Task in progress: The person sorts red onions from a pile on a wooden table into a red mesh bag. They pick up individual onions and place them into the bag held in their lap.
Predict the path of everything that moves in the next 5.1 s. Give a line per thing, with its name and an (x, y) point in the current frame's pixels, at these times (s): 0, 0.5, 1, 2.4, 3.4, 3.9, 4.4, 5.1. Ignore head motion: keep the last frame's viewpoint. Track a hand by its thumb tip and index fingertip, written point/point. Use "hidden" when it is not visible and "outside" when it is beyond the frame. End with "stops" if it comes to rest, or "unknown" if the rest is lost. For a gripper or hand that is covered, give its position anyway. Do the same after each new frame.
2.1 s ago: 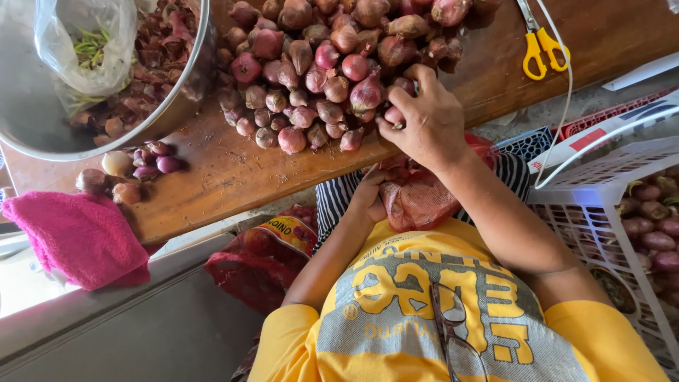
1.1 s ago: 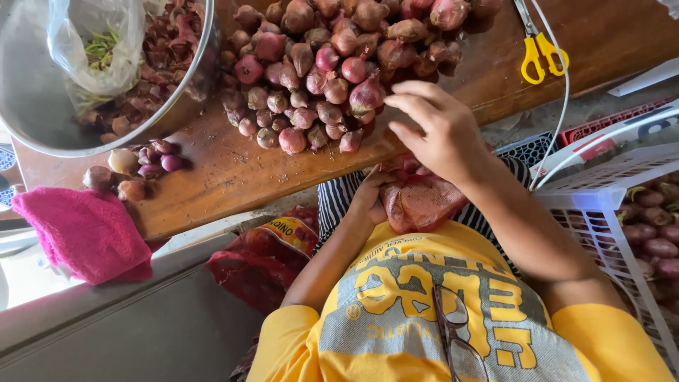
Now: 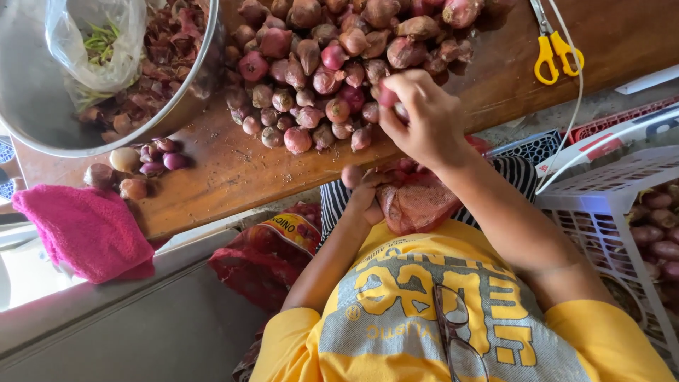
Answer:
red mesh bag: (419, 197) (409, 197) (432, 177) (409, 198) (422, 191) stops
handful of brownish onions: (455, 51) (455, 51) (455, 51) (455, 51) (464, 47) (446, 67) (458, 119) hidden
left hand: (397, 179)/(399, 170) (388, 186)/(390, 166) (381, 185)/(383, 170) (384, 185)/(381, 164) (384, 185)/(382, 167) (392, 184)/(393, 171) (394, 182)/(391, 163) (390, 184)/(388, 165)
right hand: (384, 105)/(386, 93) (413, 179)/(418, 170) (381, 208)/(375, 198) (415, 175)/(414, 162) (444, 49)/(469, 19) (428, 79)/(453, 57) (442, 108)/(453, 113) (408, 90)/(441, 51)

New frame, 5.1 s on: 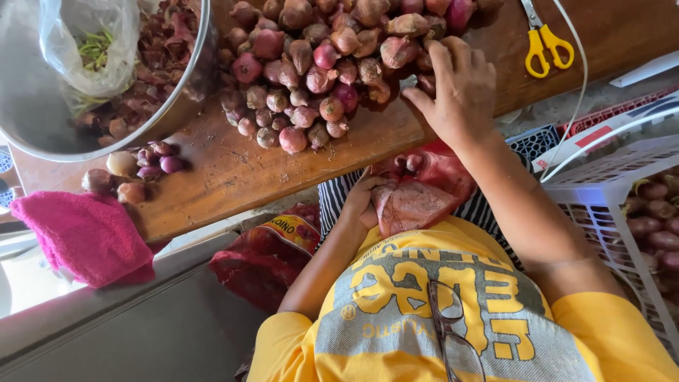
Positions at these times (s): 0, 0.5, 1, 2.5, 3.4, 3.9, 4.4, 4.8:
oblong brown onion: (407, 24) (407, 24) (407, 24) (407, 46) hidden hidden hidden hidden
glossy red onion: hidden hidden hidden hidden (458, 26) (458, 26) (458, 26) (439, 38)
right hand: (402, 88)/(433, 48) (437, 85)/(447, 68) (412, 163)/(416, 154) (399, 61)/(411, 29) (425, 107)/(430, 104) (423, 174)/(420, 162) (425, 50)/(451, 3) (402, 43)/(435, 23)

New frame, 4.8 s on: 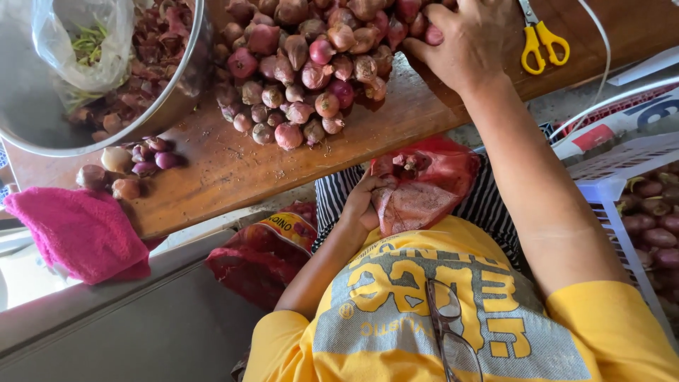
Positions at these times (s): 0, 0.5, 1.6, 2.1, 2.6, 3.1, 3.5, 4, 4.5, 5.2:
red mesh bag: (422, 187) (421, 186) (412, 192) (415, 193) (418, 188) (419, 186) (420, 185) (420, 187) (410, 202) (419, 186)
glossy red onion: (435, 34) (451, 74) hidden hidden hidden hidden hidden hidden hidden hidden
handful of brown-skinned onions: (369, 76) (369, 76) hidden (367, 79) (376, 85) (389, 73) (392, 71) (391, 72) (418, 170) hidden
pointed pink-red onion: hidden hidden hidden (498, 68) (498, 68) (498, 68) (498, 68) (498, 68) (498, 68) (477, 17)
right hand: (397, 38)/(431, 18) (430, 53)/(440, 75) (327, 75)/(341, 15) (342, 88)/(348, 43) (362, 106)/(358, 63) (383, 88)/(376, 66) (385, 90)/(386, 68) (385, 90)/(397, 72) (407, 187)/(401, 177) (484, 59)/(480, 42)

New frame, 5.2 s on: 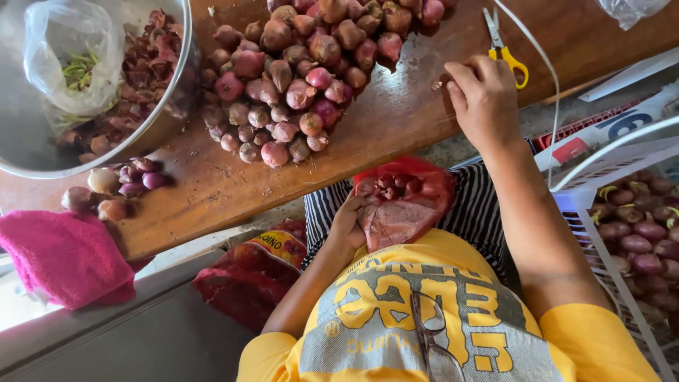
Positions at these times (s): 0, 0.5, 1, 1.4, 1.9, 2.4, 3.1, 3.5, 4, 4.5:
red mesh bag: (403, 202) (400, 200) (401, 200) (396, 203) (407, 201) (387, 200) (417, 189) (417, 188) (422, 192) (417, 185)
pointed pink-red onion: (445, 45) (430, 13) (436, 20) (432, 176) hidden hidden hidden hidden hidden hidden
left hand: (371, 202)/(366, 180) (366, 200)/(363, 182) (368, 198)/(363, 177) (374, 197)/(370, 178) (380, 196)/(377, 176) (358, 195)/(356, 186) (386, 189)/(384, 178) (386, 186)/(385, 178) (407, 191)/(382, 171) (391, 188)/(379, 180)
right hand: (455, 81)/(450, 66) (430, 19)/outside (430, 25)/(447, 30) (436, 196)/(419, 177) (419, 176)/(432, 144) (412, 185)/(412, 185) (465, 159)/(457, 163) (462, 158)/(455, 156) (452, 162)/(444, 166) (469, 139)/(447, 149)

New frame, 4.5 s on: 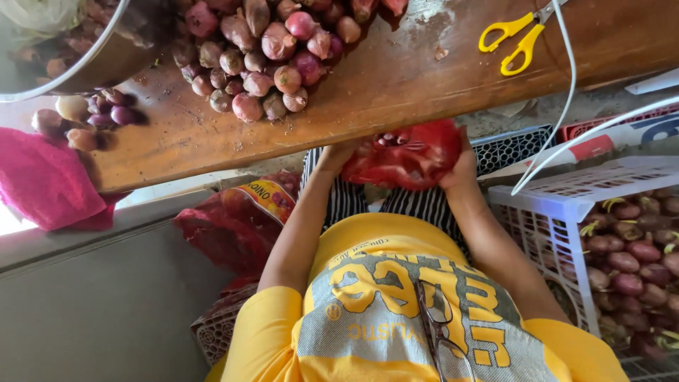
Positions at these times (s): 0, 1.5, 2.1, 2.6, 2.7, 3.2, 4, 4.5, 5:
red mesh bag: (403, 156) (378, 156) (377, 157) (367, 163) (367, 161) (369, 165) (365, 171) (372, 168) (378, 167)
left hand: (380, 154)/(369, 142) (349, 145)/(345, 133) (333, 153)/(334, 144) (324, 146)/(329, 142) (332, 146)/(332, 142) (334, 155)/(341, 145) (331, 166)/(328, 148) (332, 174)/(327, 151) (338, 171)/(334, 142)
right hand: (465, 115)/(439, 122) (391, 131)/(400, 136) (417, 108)/(415, 119) (388, 130)/(389, 146) (393, 126)/(394, 143) (395, 138)/(396, 143) (393, 152)/(398, 159) (412, 144)/(416, 151) (413, 152)/(416, 157)

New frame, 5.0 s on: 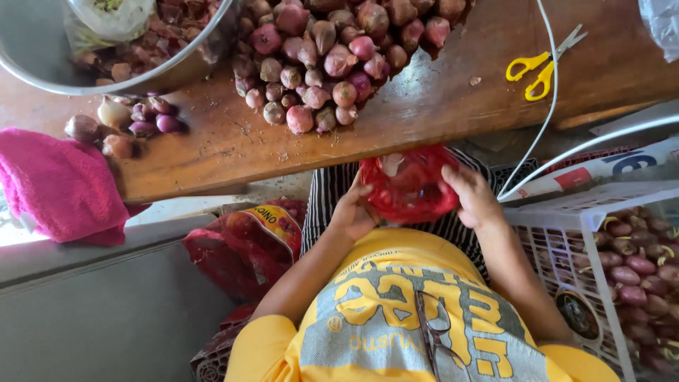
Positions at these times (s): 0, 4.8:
right hand: (443, 171)/(445, 176) (465, 71)/(473, 18)

